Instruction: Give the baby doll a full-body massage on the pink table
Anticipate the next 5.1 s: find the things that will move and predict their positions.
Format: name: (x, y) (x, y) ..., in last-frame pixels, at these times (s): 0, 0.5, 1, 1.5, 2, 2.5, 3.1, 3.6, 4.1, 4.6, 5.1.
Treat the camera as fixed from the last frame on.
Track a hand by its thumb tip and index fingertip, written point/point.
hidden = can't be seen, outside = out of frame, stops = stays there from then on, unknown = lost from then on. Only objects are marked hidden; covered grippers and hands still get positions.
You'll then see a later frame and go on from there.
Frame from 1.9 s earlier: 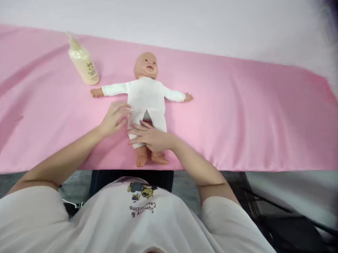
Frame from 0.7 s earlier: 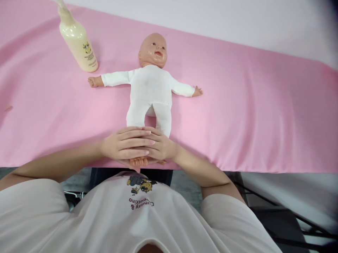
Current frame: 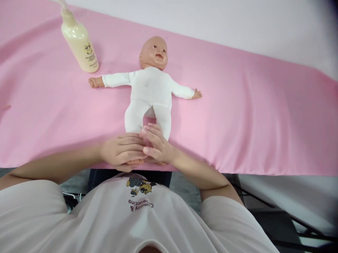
left hand: (140, 163)/(146, 161) (140, 167)/(148, 152) (137, 164)/(142, 157) (139, 165)/(142, 165) (149, 171)/(162, 145) (146, 168)/(158, 158) (147, 166)/(155, 159) (146, 158)/(157, 150) (152, 162)/(155, 158) (150, 163)/(159, 136) (147, 161)/(159, 151)
right hand: (135, 155)/(127, 150) (139, 161)/(133, 159) (136, 162)/(128, 151) (137, 157)/(127, 148) (142, 148)/(135, 127) (150, 119)/(162, 96) (155, 162)/(155, 142) (154, 149)/(151, 141) (146, 167)/(144, 154) (146, 179)/(139, 162) (143, 162)/(136, 146)

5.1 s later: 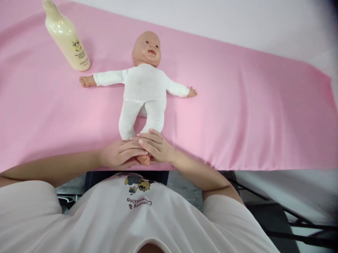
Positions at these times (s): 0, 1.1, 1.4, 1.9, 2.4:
left hand: (140, 162)/(151, 152) (145, 161)/(143, 157) (141, 159)/(145, 159) (137, 135)/(139, 135) (152, 48)/(134, 24)
right hand: (137, 162)/(130, 146) (155, 176)/(145, 159) (143, 174)/(139, 153) (145, 166)/(143, 154) (140, 164)/(141, 152)

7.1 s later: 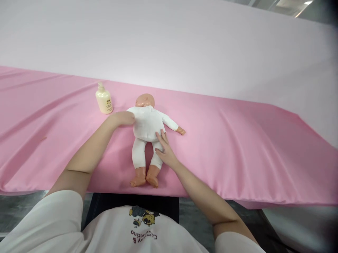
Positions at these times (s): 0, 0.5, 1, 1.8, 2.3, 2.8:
right hand: (153, 150)/(154, 132) (153, 152)/(149, 137) (132, 126)/(126, 124) (123, 130)/(117, 132) (143, 113)/(141, 95) (141, 116)/(141, 109)

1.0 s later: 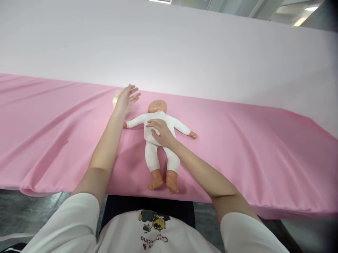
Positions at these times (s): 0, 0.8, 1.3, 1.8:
left hand: (131, 83)/(133, 88) (122, 92)/(121, 94) (169, 114)/(169, 107) (166, 117)/(165, 112)
right hand: (151, 130)/(144, 128) (142, 134)/(136, 135) (165, 117)/(161, 101) (156, 120)/(155, 113)

